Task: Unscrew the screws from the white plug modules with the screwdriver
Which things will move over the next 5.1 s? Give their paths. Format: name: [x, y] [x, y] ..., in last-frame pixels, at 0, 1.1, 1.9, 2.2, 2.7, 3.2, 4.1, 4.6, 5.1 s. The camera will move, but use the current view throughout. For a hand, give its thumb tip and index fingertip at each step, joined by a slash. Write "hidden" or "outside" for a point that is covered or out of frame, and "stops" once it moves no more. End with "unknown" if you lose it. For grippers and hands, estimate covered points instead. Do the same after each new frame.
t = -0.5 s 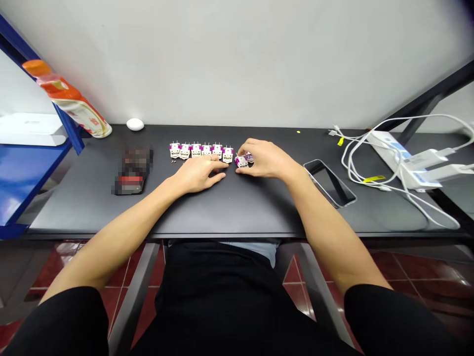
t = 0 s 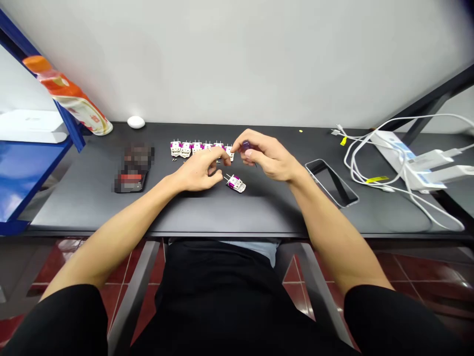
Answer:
small purple-handled screwdriver: [244, 147] [240, 157] [230, 164] [231, 164] stops
left hand: [217, 173]/[226, 167] [227, 184]/[226, 175] stops
right hand: [240, 154]/[231, 156] [231, 155]/[236, 158] [232, 155]/[231, 160] [229, 152]/[233, 159] [234, 153]/[226, 151] stops

